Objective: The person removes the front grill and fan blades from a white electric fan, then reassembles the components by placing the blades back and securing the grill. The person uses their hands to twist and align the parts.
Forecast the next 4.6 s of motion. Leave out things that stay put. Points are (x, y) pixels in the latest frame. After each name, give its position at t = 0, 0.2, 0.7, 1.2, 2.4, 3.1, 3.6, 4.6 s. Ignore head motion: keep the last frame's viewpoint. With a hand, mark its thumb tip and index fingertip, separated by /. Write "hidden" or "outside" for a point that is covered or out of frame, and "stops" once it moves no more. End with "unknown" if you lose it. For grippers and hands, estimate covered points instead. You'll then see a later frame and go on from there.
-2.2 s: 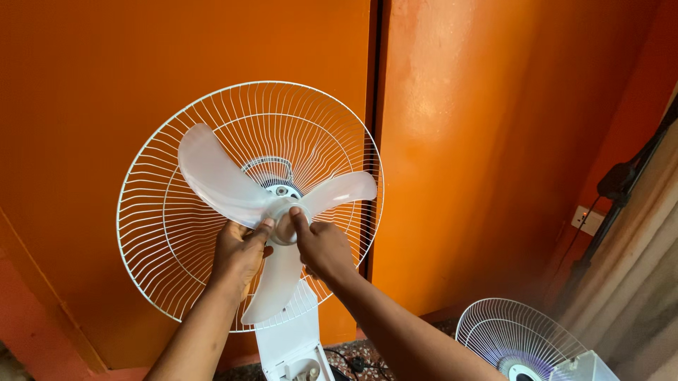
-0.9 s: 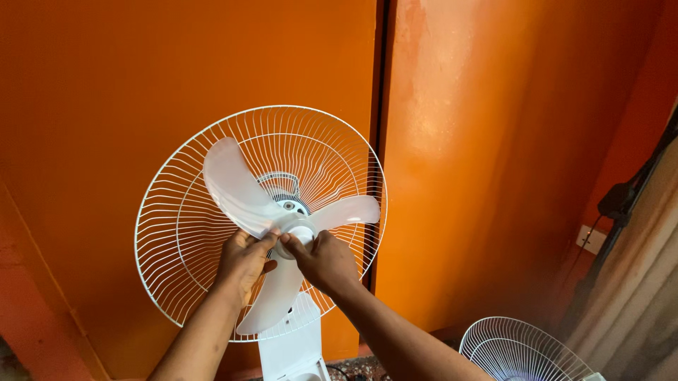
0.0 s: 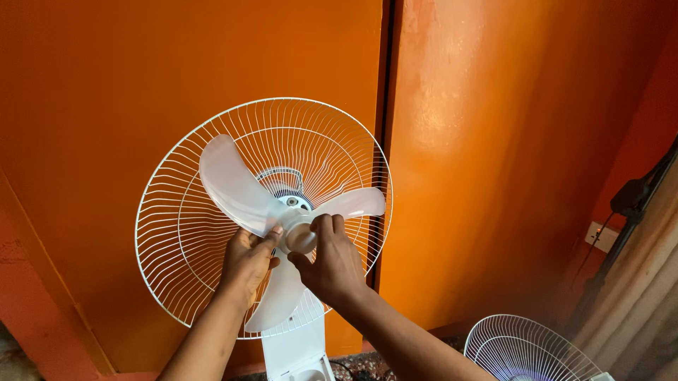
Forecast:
left hand: (280, 229)/(277, 224) (280, 230)/(277, 226) (282, 230)/(278, 226) (287, 232)/(285, 229) (288, 227)/(284, 228) (286, 227)/(281, 226) (304, 236)/(286, 223) (287, 227)/(285, 230)
right hand: (292, 259)/(316, 225) (285, 256)/(316, 225) (298, 257)/(304, 225) (318, 258)/(294, 233) (313, 257)/(307, 226) (325, 221)/(325, 263) (314, 216)/(321, 247) (302, 239)/(330, 240)

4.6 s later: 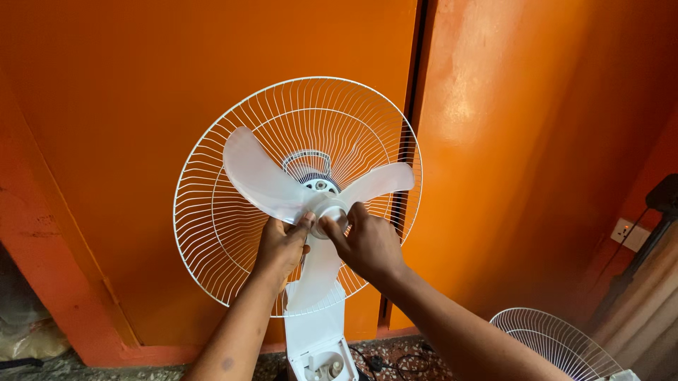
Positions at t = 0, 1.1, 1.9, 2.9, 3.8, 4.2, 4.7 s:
left hand: (312, 213)/(309, 216) (325, 222)/(311, 212) (314, 215)/(308, 214) stops
right hand: (327, 225)/(354, 228) (327, 240)/(340, 215) (334, 212)/(351, 219) (341, 247)/(319, 228) (329, 242)/(321, 226) (322, 243)/(321, 219) (319, 241)/(334, 214)

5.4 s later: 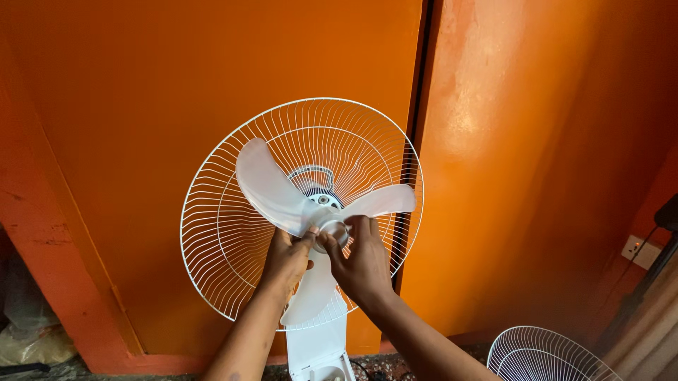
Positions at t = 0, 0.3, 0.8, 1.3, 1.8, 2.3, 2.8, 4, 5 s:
left hand: (315, 228)/(306, 218) (315, 230)/(306, 219) (320, 230)/(308, 221) (337, 240)/(317, 225) (332, 240)/(308, 221) (305, 214)/(301, 212) (294, 211)/(303, 217) (282, 212)/(297, 221) (294, 227)/(299, 227)
right hand: (324, 237)/(349, 224) (324, 234)/(349, 234) (323, 251)/(346, 225) (331, 258)/(334, 225) (331, 253)/(331, 222) (327, 243)/(347, 235) (322, 246)/(352, 216) (310, 264)/(347, 219) (331, 254)/(325, 235)

